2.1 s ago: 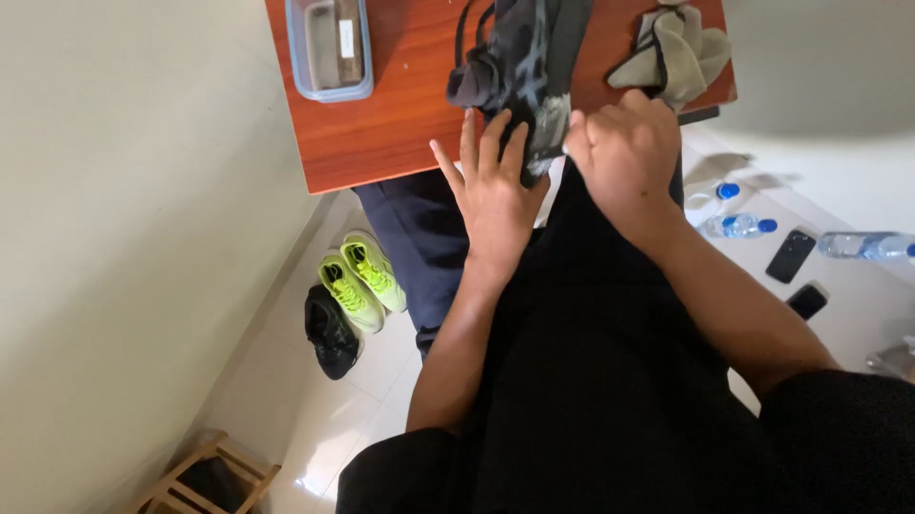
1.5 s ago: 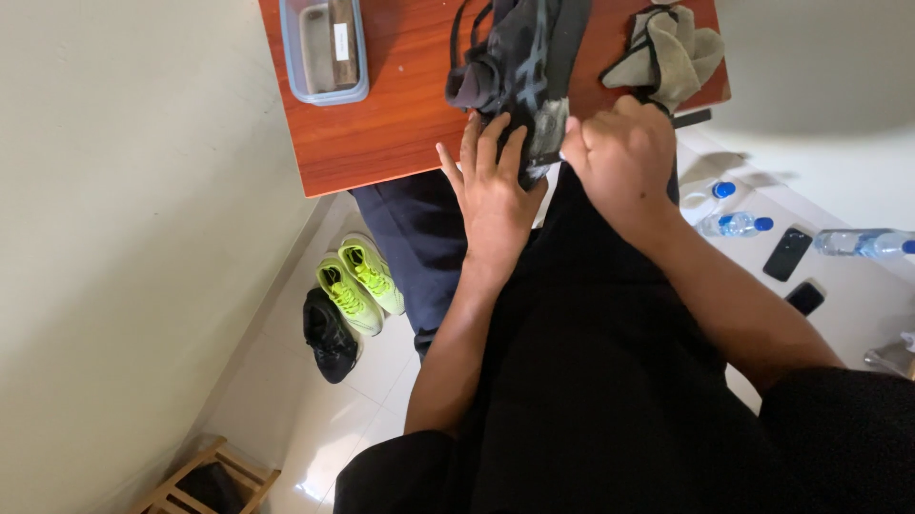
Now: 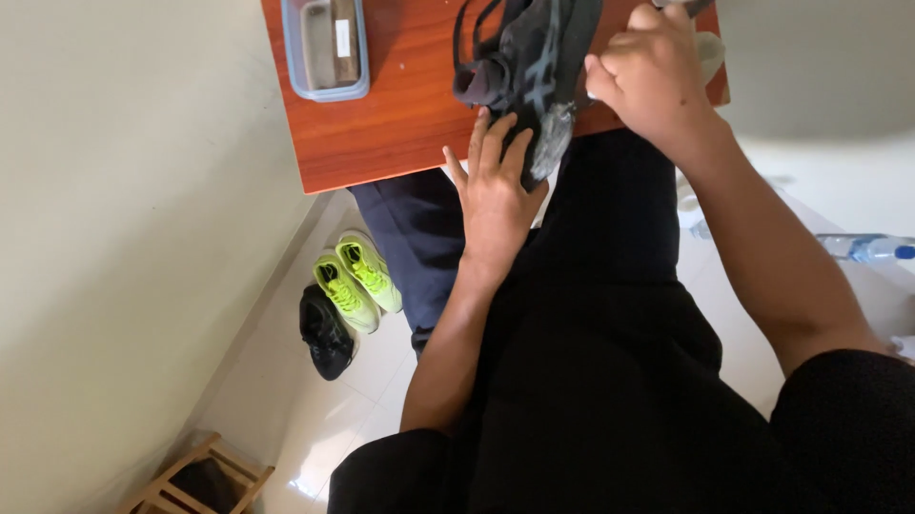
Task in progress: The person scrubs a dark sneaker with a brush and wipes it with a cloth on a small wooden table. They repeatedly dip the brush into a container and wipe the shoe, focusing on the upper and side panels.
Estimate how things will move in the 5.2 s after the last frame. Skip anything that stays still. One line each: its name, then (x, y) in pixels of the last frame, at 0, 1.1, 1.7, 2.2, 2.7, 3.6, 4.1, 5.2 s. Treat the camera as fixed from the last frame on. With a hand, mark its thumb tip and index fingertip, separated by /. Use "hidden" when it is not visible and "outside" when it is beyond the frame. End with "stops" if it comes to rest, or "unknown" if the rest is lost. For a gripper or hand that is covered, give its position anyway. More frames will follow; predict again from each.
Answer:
dark sneaker: (536, 71) (518, 53) (531, 60) (528, 63) (539, 57) (540, 62) (529, 62) (488, 58)
black toothbrush: (643, 54) (594, 94) (606, 78) (606, 58) (637, 54) (637, 63) (616, 93) (578, 79)
left hand: (535, 184)/(529, 136) (531, 164)/(514, 125) (532, 178)/(525, 131) (528, 174)/(524, 130) (529, 179)/(526, 130) (532, 175)/(526, 134) (529, 167)/(519, 131) (506, 155)/(483, 125)
right hand: (593, 55)/(627, 86) (549, 100)/(577, 125) (535, 108)/(570, 136) (543, 72)/(577, 102) (581, 36)/(619, 81) (577, 67)/(608, 104) (548, 114)/(580, 136) (523, 77)/(557, 112)

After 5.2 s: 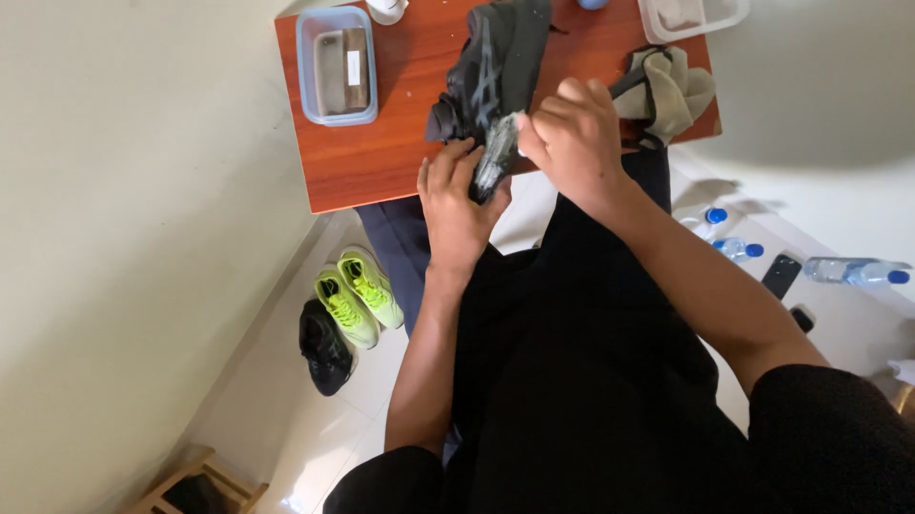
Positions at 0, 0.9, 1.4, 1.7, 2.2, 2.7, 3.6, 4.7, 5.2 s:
dark sneaker: (489, 89) (490, 92) (490, 92) (490, 92) (490, 92) (490, 92) (487, 76) (497, 36) (493, 28)
black toothbrush: (575, 109) outside outside stops
beige cloth with black trim: (666, 94) (666, 94) (659, 87) (656, 55) (624, 82) (554, 142) (495, 104) (509, 54) (505, 40)
left hand: (505, 180)/(483, 151) (656, 73)/(647, 43) (655, 114)/(636, 112) (657, 100)/(655, 105) (616, 133)/(618, 135) (499, 203)/(493, 187) (498, 180)/(461, 154) (496, 166)/(453, 137) (505, 173)/(457, 143)
right hand: (522, 108)/(554, 141) outside outside (666, 77)/(619, 66) (640, 86)/(647, 116) (579, 122)/(584, 115) (476, 192)/(462, 167) (473, 157)/(458, 154) (480, 127)/(477, 127)

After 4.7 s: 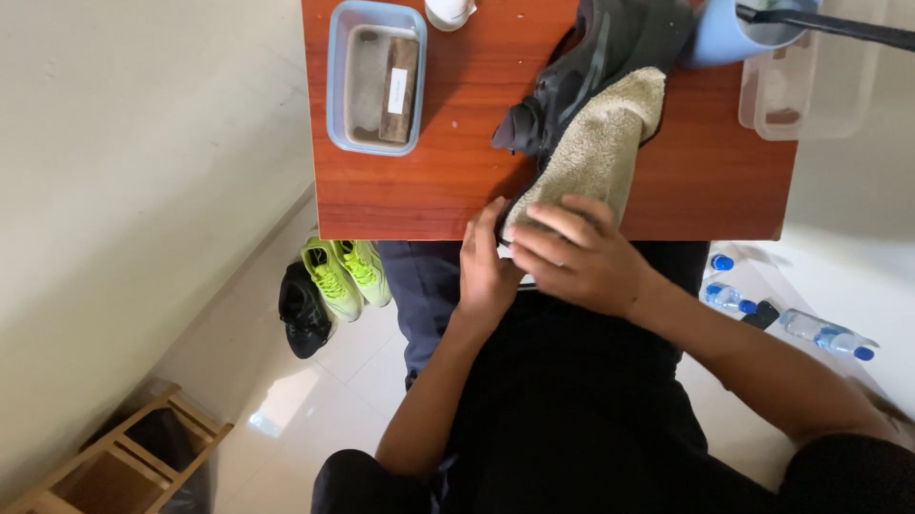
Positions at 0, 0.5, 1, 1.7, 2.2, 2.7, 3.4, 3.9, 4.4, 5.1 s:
dark sneaker: (575, 93) (575, 88) (575, 93) (580, 104) (596, 105) (589, 110) stops
black toothbrush: (832, 24) (832, 24) (832, 24) (832, 24) (832, 24) (832, 24) (818, 22) (817, 35) (827, 111) (786, 120)
beige cloth with black trim: (595, 157) (597, 149) (606, 139) (620, 134) (707, 184) (818, 148) (733, 189) stops
left hand: (537, 238)/(498, 200) (545, 252)/(501, 211) (547, 248)/(504, 217) (550, 244)/(505, 222) (579, 240)/(535, 217) (752, 257)/(760, 204) (754, 133)/(781, 102) (755, 105)/(764, 71) (747, 132)/(755, 123) (749, 115)/(752, 135)
right hand: (524, 263)/(508, 252) (543, 245)/(537, 233) (575, 210)/(566, 197) (617, 139)/(607, 138) (836, 144)/(818, 133) outside (874, 50)/(886, 2) (873, 57)/(860, 40) (869, 125)/(894, 128) (836, 140)/(818, 127)

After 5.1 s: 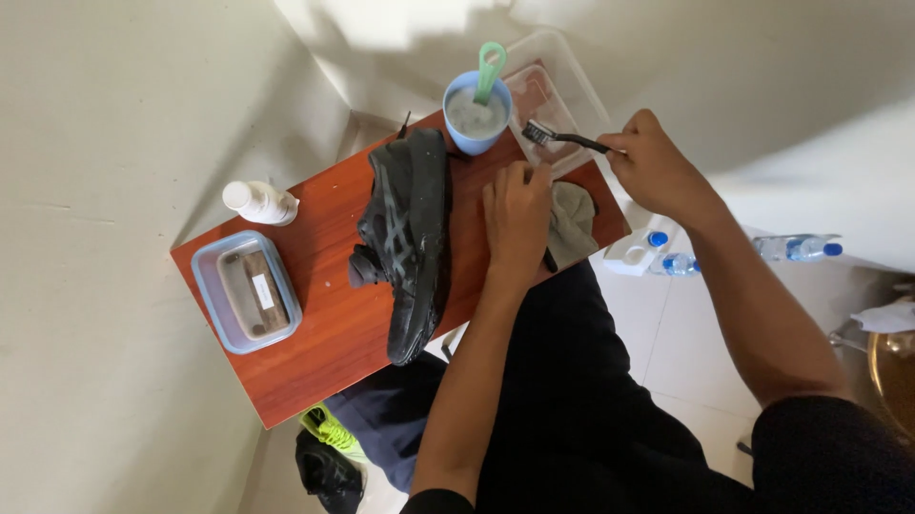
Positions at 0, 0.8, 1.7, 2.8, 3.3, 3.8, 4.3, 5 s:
dark sneaker: (409, 240) (391, 248) (440, 289) (437, 287) (439, 290) (441, 291) stops
black toothbrush: (589, 143) (577, 146) (500, 224) (500, 276) (508, 250) (490, 270) (517, 235) (516, 252)
left hand: (533, 176)/(540, 191) (429, 334)/(395, 320) (451, 389)/(426, 366) (447, 382)/(423, 355) (459, 389)/(427, 362) (457, 386)/(428, 362) (450, 386)/(428, 366) (451, 380)/(420, 364)
right hand: (616, 152)/(601, 147) (582, 141)/(575, 185) (465, 261)/(511, 247) (465, 308)/(509, 305) (475, 286)/(518, 285) (450, 322)/(496, 313) (476, 269)/(520, 277) (471, 282)/(515, 297)

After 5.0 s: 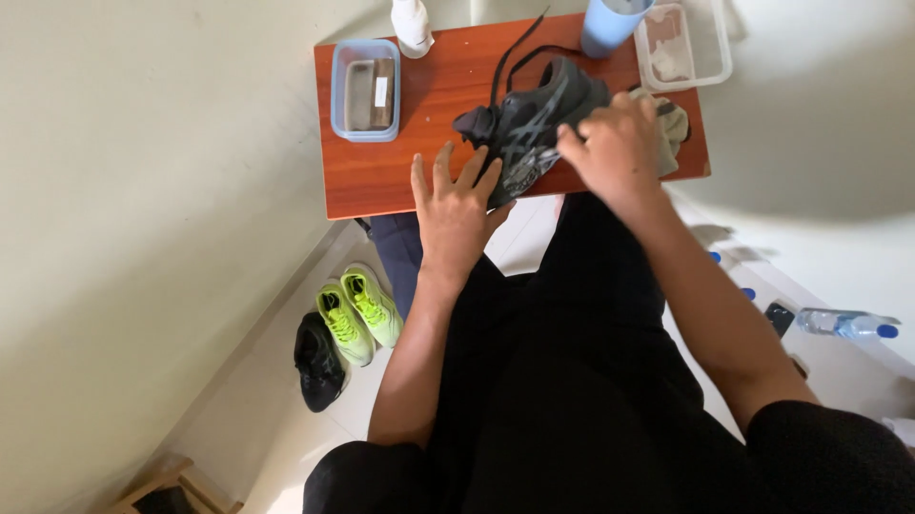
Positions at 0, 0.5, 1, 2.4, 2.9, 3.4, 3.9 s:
black toothbrush: (600, 134) (578, 163) (580, 154) (603, 149) (590, 164) (591, 162) (591, 148)
right hand: (560, 123)/(590, 158) (541, 150)/(566, 174) (558, 137)/(578, 163) (556, 142)/(578, 162) (564, 150)/(576, 179) (568, 146)/(577, 178) (546, 141)/(572, 177)

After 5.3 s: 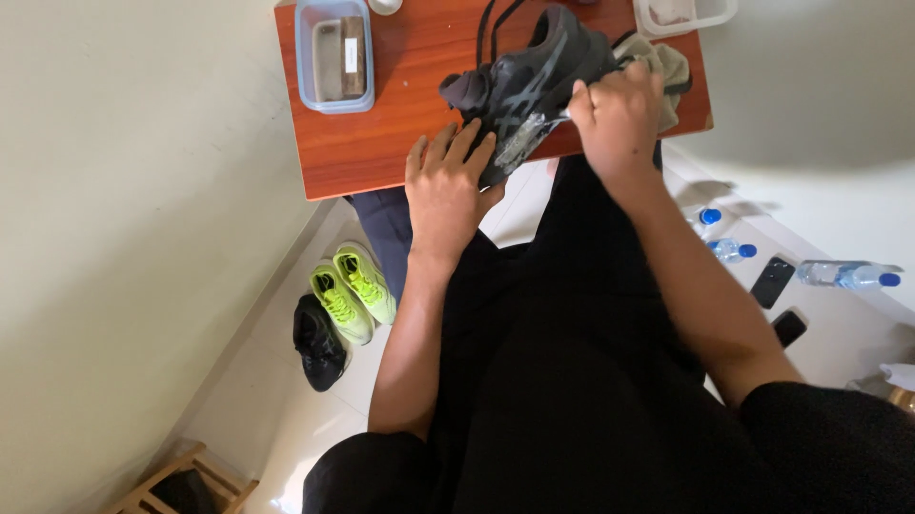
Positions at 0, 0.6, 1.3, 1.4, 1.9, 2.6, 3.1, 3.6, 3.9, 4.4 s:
black toothbrush: (615, 103) (586, 128) (589, 107) (582, 102) (575, 108) (598, 117) (577, 140) (595, 113) (585, 120) (605, 87)
right hand: (586, 84)/(599, 120) (566, 106)/(579, 141) (540, 94)/(567, 131) (535, 97)/(562, 132) (523, 97)/(549, 137) (577, 94)/(588, 131) (550, 118)/(563, 155) (571, 94)/(579, 129) (542, 110)/(564, 146) (548, 75)/(570, 104)

